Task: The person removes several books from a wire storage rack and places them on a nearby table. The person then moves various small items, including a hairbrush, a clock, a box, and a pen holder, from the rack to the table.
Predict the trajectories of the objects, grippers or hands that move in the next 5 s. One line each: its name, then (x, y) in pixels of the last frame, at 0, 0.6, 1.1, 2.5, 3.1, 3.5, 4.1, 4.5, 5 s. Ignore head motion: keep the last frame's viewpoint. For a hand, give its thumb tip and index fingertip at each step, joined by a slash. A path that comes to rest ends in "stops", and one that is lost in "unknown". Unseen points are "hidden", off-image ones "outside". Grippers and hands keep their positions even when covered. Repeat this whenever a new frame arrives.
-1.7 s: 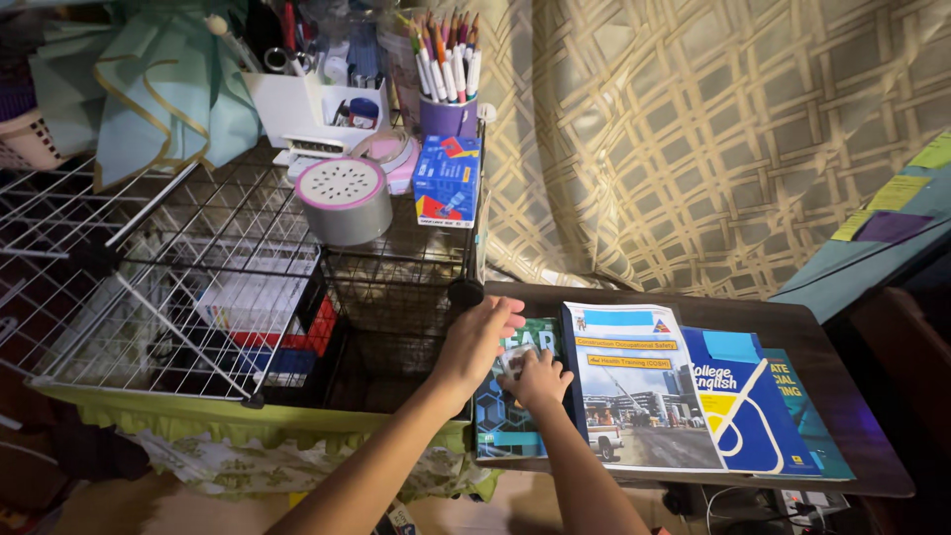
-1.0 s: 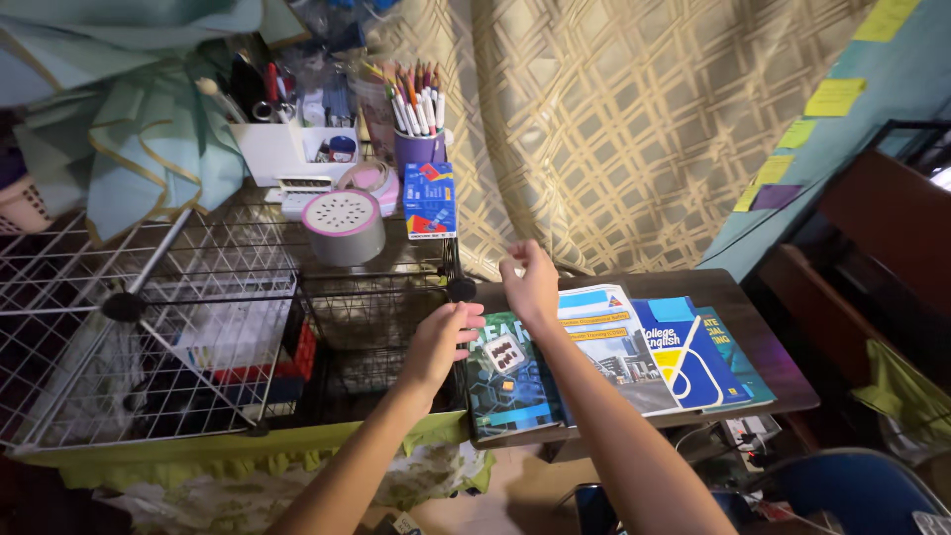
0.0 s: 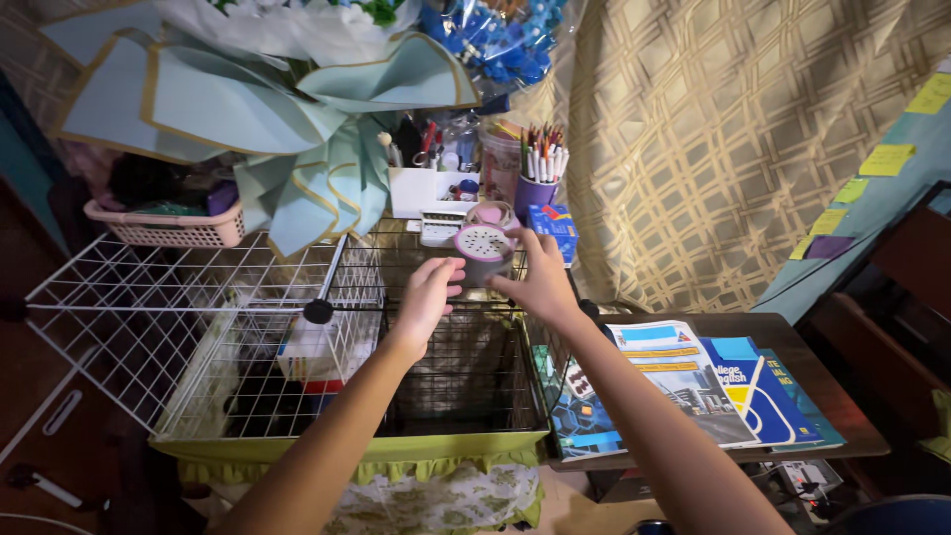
round gray container with pink-rimmed dotted top: (483, 250) (482, 239) (477, 233) (670, 320) (663, 344) stops
left hand: (449, 263)/(463, 263) (424, 257)/(441, 260) (448, 254)/(464, 258) (620, 285)/(622, 285) (623, 278)/(627, 282) (623, 281)/(628, 287) (608, 259)/(618, 264) (527, 242)/(537, 245) (474, 244)/(486, 245)
right hand: (490, 282)/(511, 233) (459, 264)/(495, 219) (460, 258)/(488, 224) (653, 341)/(672, 312) (647, 369)/(670, 338) (649, 371)/(668, 349) (629, 269)/(644, 256) (553, 228)/(570, 208) (513, 248)/(560, 215)

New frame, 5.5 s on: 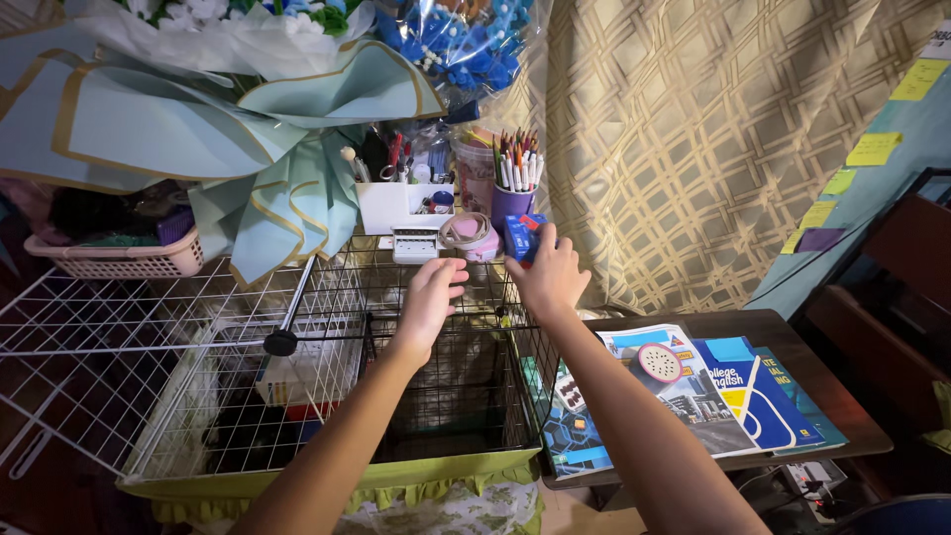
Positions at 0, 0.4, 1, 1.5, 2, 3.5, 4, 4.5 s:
small blue box: (523, 236) (544, 225) (579, 339) (581, 394) (589, 396) (575, 405) stops
pink tape dispenser with tape roll: (470, 235) (470, 235) (470, 235) (470, 235) (470, 235) (443, 228) (453, 231) (459, 225)
left hand: (449, 264)/(463, 263) (466, 265)/(480, 266) (479, 263)/(492, 262) (478, 252)/(487, 251) (471, 251)/(478, 250) (393, 246)/(409, 248) (392, 242)/(405, 242) (415, 234)/(425, 238)
right hand: (505, 262)/(545, 233) (532, 247)/(570, 220) (573, 357)/(602, 335) (578, 412)/(602, 387) (577, 423)/(603, 387) (458, 226)/(470, 209) (453, 248)/(468, 218) (462, 252)/(475, 224)

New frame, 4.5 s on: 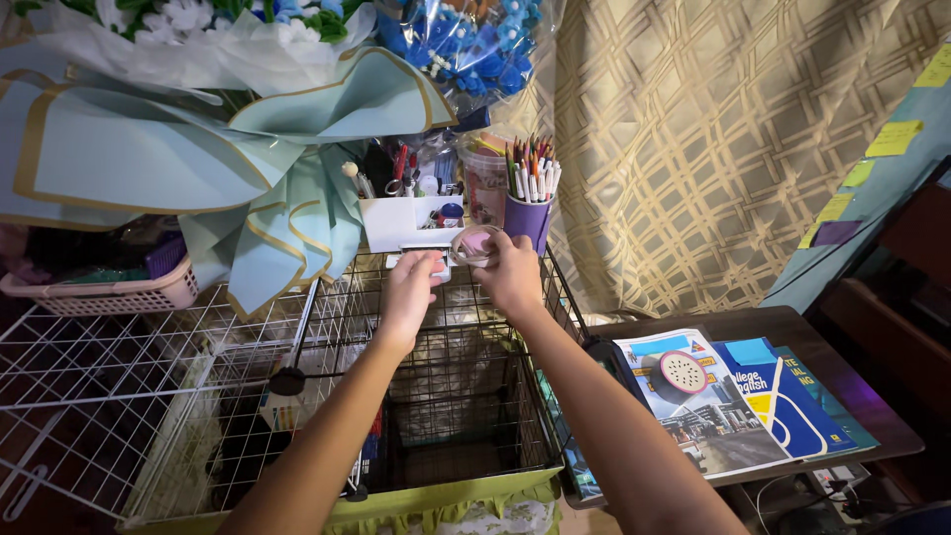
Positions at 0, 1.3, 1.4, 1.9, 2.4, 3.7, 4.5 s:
pink tape dispenser with tape roll: (475, 245) (743, 321) (753, 334) (727, 385) (714, 386) (740, 415) (740, 415)
left hand: (430, 256)/(439, 258) (699, 333)/(693, 324) (709, 344)/(702, 335) (683, 364)/(675, 359) (689, 348)/(680, 357) (677, 303)/(676, 304) (526, 254)/(534, 251)
right hand: (478, 272)/(490, 242) (730, 346)/(750, 320) (736, 358)/(758, 332) (715, 410)/(729, 381) (699, 415)/(717, 381) (693, 310)/(707, 290) (559, 259)/(574, 227)

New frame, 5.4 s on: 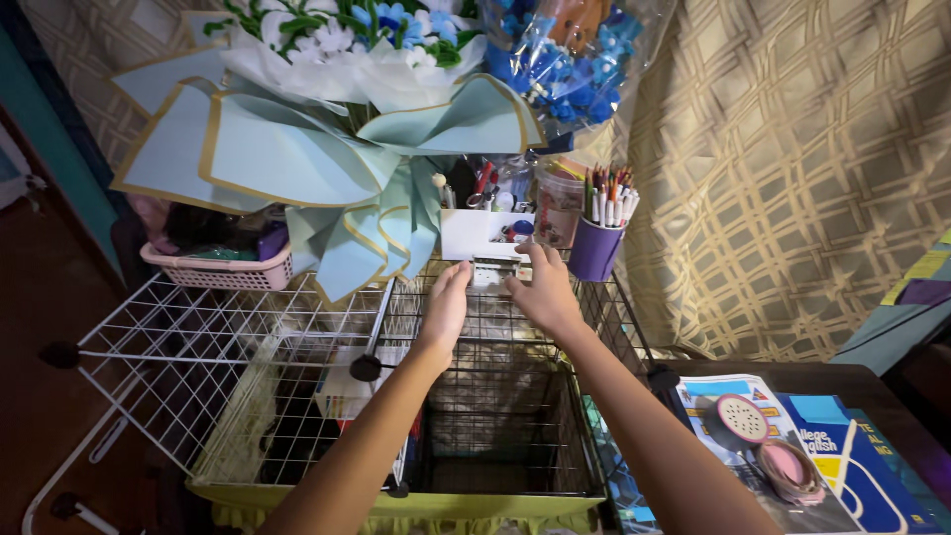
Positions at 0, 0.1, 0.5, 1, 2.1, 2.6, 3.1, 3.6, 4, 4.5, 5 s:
white hole punch: (492, 275) (492, 273) (489, 274) (493, 280) (759, 289) (881, 353) (894, 381) (844, 402) (840, 404) (826, 413) (838, 448)
left hand: (465, 264)/(472, 266) (462, 266)/(468, 267) (464, 267)/(473, 271) (471, 272)/(473, 269) (727, 276)/(698, 263) (840, 336)/(811, 328) (857, 375)/(829, 366) (824, 401)/(790, 394) (825, 402)/(790, 395) (799, 405)/(790, 408) (797, 388)/(791, 387)
right hand: (509, 279)/(522, 247) (508, 276)/(520, 245) (510, 266)/(509, 251) (512, 265)/(508, 255) (775, 281)/(766, 263) (892, 356)/(886, 337) (905, 388)/(899, 370) (856, 411)/(850, 396) (850, 418)/(847, 405) (828, 426)/(828, 415) (858, 388)/(850, 383)

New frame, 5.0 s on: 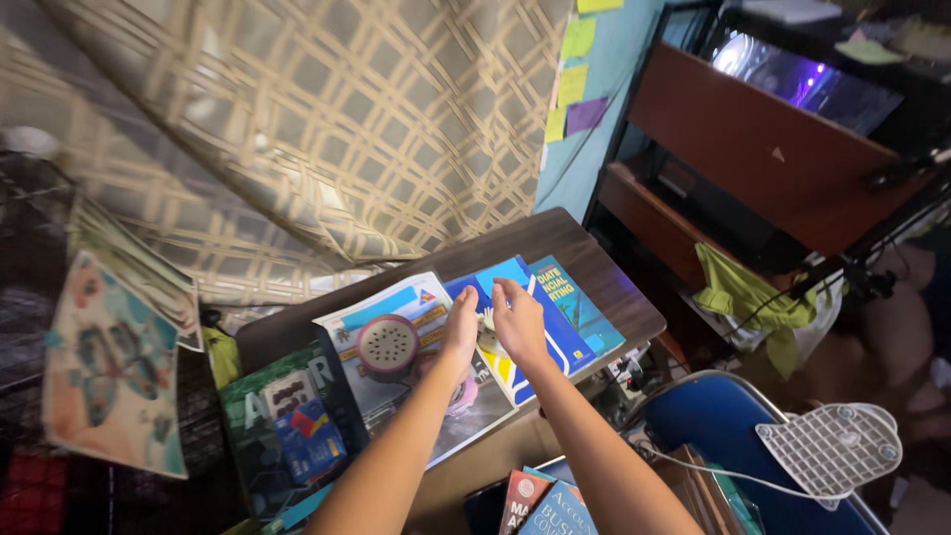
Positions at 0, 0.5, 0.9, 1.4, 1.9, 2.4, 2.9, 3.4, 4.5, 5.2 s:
purple pen holder with pens: outside outside outside outside outside outside outside (147, 181) (307, 285) (305, 283)
left hand: (470, 292)/(475, 287) (366, 276)/(388, 268) (217, 266)/(262, 247) outside/(10, 255) outside outside (62, 252)/outside (216, 183)/(181, 169) (338, 299)/(301, 291) (338, 298)/(299, 287)
right hand: (496, 286)/(496, 279) (410, 269)/(418, 251) (235, 253)/(255, 219) outside/(7, 212) outside/(54, 142) outside/(48, 139) outside/(32, 126) (178, 177)/(242, 120) (298, 238)/(316, 214) (303, 239)/(316, 218)

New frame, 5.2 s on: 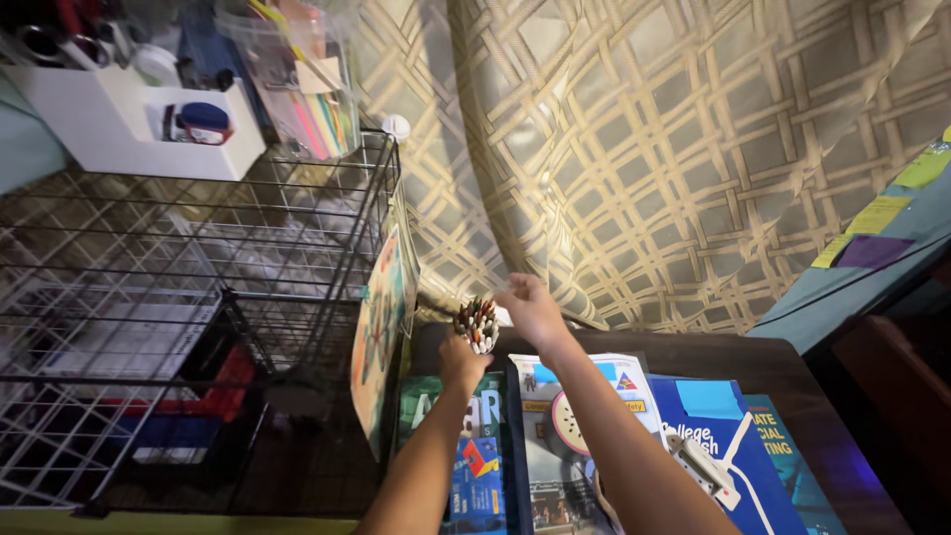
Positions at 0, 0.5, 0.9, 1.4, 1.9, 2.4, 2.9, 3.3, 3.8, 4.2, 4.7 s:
purple pen holder with pens: (475, 333) (436, 375) stops
clear plastic cup with colorful stationery: (305, 86) (305, 86) (305, 86) (305, 86) (326, 140) (317, 134) (321, 143) (333, 153) (339, 153) (357, 143) (431, 178)
left hand: (492, 357)/(462, 330) (521, 265)/(506, 276) (458, 165)/(472, 182) (294, 160)/(314, 176) (238, 167)/(260, 175) (238, 169)/(261, 178) (246, 141)/(247, 175) (278, 125)/(272, 119) (280, 56)/(299, 77) outside/(264, 27) outside/(190, 57)
right hand: (498, 294)/(512, 277) (560, 221)/(575, 205) (489, 154)/(519, 119) (335, 145)/(367, 104) (336, 168)/(358, 82) (321, 155)/(343, 86) (341, 140)/(340, 97) (350, 130)/(352, 99) (368, 144)/(364, 108) (382, 128)/(388, 89) (465, 178)/(476, 144)

